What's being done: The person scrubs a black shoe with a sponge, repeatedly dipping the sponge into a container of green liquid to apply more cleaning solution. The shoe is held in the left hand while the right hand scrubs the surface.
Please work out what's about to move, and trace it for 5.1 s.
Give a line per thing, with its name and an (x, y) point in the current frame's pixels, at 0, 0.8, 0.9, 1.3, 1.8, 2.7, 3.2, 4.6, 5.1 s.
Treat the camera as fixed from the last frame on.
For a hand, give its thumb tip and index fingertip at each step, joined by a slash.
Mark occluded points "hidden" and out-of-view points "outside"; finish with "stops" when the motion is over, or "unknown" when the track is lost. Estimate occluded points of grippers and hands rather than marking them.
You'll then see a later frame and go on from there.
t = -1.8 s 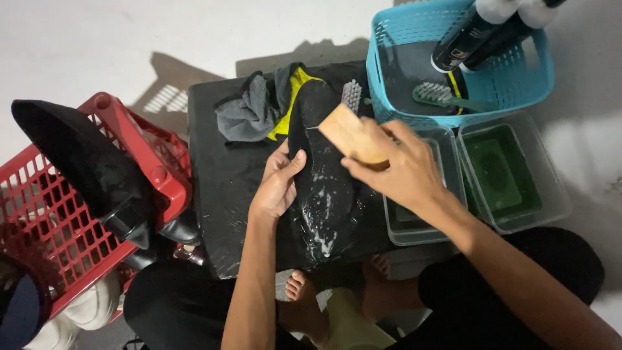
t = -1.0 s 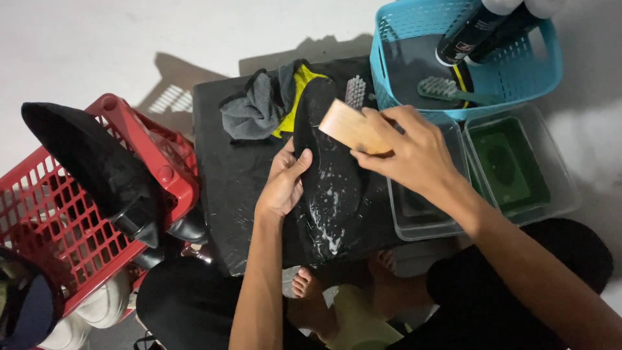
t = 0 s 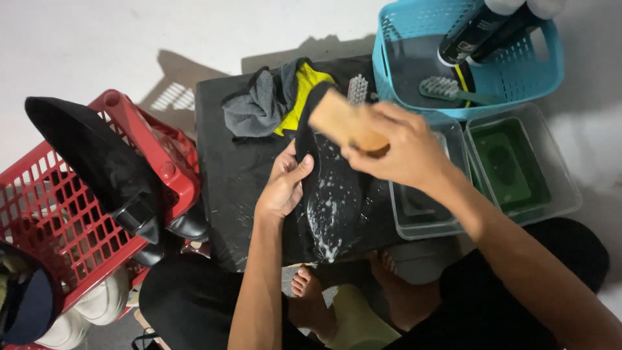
wooden scrub brush: (347, 123) (420, 130) (468, 125) (521, 153) (509, 156) (373, 181) (349, 174) (346, 191) (341, 205)
left hand: (315, 156)/(316, 134) (319, 158)/(326, 136) (317, 158)/(325, 138) (313, 155)/(319, 133) (314, 155)/(320, 131) (304, 146)/(307, 130) (307, 144)/(309, 130) stops
right hand: (350, 150)/(359, 115) (430, 165)/(435, 112) (469, 163)/(487, 108) (514, 165)/(549, 149) (496, 164)/(532, 153) (377, 206)/(378, 166) (352, 198)/(354, 162) (350, 208)/(349, 177) (342, 219)/(341, 188)

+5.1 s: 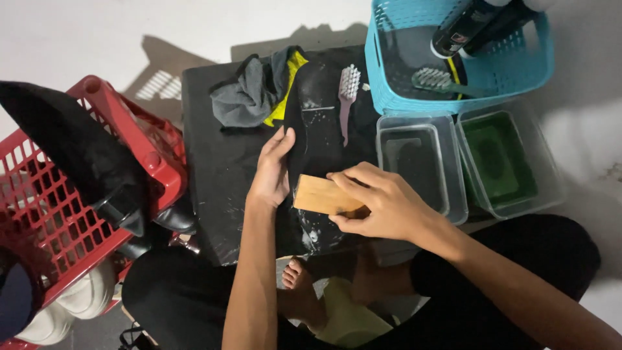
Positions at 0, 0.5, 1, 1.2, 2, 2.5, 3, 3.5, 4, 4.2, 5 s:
wooden scrub brush: (331, 196) (330, 196) (334, 194) (333, 199) (327, 198) (328, 197) (330, 187) (331, 180) (335, 151) (337, 167) (329, 156)
left hand: (295, 128)/(299, 118) (291, 127)/(295, 120) (295, 129)/(300, 119) (295, 129)/(300, 119) (295, 127)/(300, 118) (292, 123)/(293, 118) (292, 123)/(297, 115) (289, 122)/(291, 118) (288, 123)/(293, 119) (289, 125)/(294, 120) (282, 126)/(287, 122)
right hand: (333, 212)/(331, 179) (333, 211)/(329, 177) (339, 210)/(336, 175) (336, 214)/(333, 179) (330, 213)/(329, 180) (332, 212)/(329, 178) (332, 203)/(330, 166) (338, 199)/(335, 158) (341, 175)/(340, 136) (346, 189)/(340, 152) (338, 181)/(340, 149)

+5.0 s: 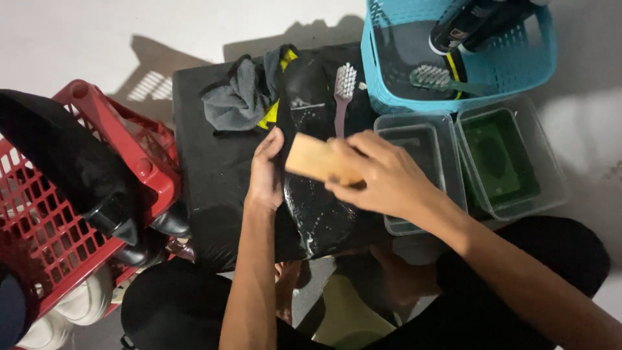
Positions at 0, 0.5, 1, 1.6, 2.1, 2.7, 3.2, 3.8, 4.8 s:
wooden scrub brush: (325, 161) (322, 213) (324, 187) (322, 193) (315, 225) (336, 176) (329, 211) (344, 184) (341, 192)
right hand: (334, 187)/(336, 154) (334, 231)/(330, 197) (330, 210)/(339, 175) (326, 208)/(312, 171) (315, 233)/(302, 213) (334, 193)/(329, 163) (327, 223)/(327, 205) (339, 202)/(333, 174) (348, 201)/(327, 173)

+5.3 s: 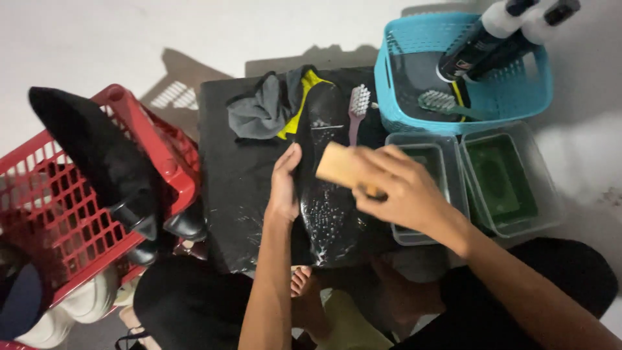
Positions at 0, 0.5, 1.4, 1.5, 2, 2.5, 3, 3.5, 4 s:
wooden scrub brush: (352, 170) (336, 208) (354, 161) (349, 193) (333, 193) (330, 193) (341, 141) (331, 199) (351, 158)
right hand: (355, 190)/(348, 164) (348, 217)/(322, 192) (360, 184)/(349, 150) (358, 213)/(335, 180) (341, 209)/(319, 177) (333, 209)/(321, 177) (338, 158)/(343, 138) (329, 218)/(321, 194) (350, 180)/(349, 153)

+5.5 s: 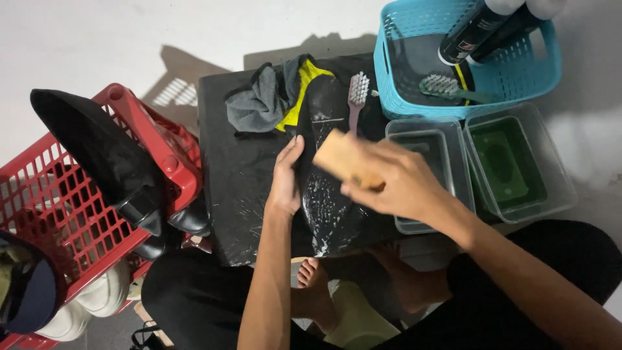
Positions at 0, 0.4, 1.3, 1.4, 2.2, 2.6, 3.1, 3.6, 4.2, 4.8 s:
wooden scrub brush: (349, 160) (361, 139) (339, 219) (338, 222) (334, 194) (340, 203) (346, 177) (331, 209) (325, 231) (509, 139)
left hand: (303, 132)/(303, 133) (306, 131)/(307, 130) (303, 137)/(310, 137) (302, 137)/(310, 136) (298, 135)/(301, 135) (313, 151)/(310, 127) (315, 161)/(307, 132) (314, 159)/(311, 130) (313, 160)/(307, 130) (311, 156)/(315, 130)
right hand: (346, 185)/(345, 148) (351, 161)/(365, 114) (349, 238)/(329, 206) (348, 242)/(328, 213) (339, 211)/(327, 181) (347, 217)/(327, 186) (349, 198)/(337, 162) (336, 223)/(324, 198) (337, 239)/(320, 217) (511, 170)/(530, 120)

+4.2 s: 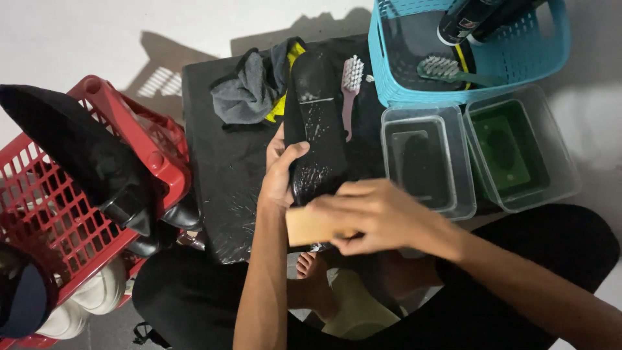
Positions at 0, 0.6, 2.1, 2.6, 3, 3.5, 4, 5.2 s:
wooden scrub brush: (323, 224) (518, 122) (507, 135) (520, 117) (464, 146) (360, 127) (328, 62) (327, 58)
left hand: (309, 147)/(302, 115) (306, 144)/(310, 115) (310, 143)/(314, 115) (311, 144)/(313, 114) (302, 137)/(310, 116) (294, 126)/(313, 123) (312, 151)/(308, 118) (313, 146)/(310, 117)
right hand: (335, 232)/(317, 210) (518, 155)/(541, 101) (501, 156)/(531, 124) (504, 131)/(543, 98) (468, 176)/(468, 124) (368, 148)/(364, 103) (333, 87)/(333, 52) (325, 84)/(330, 45)

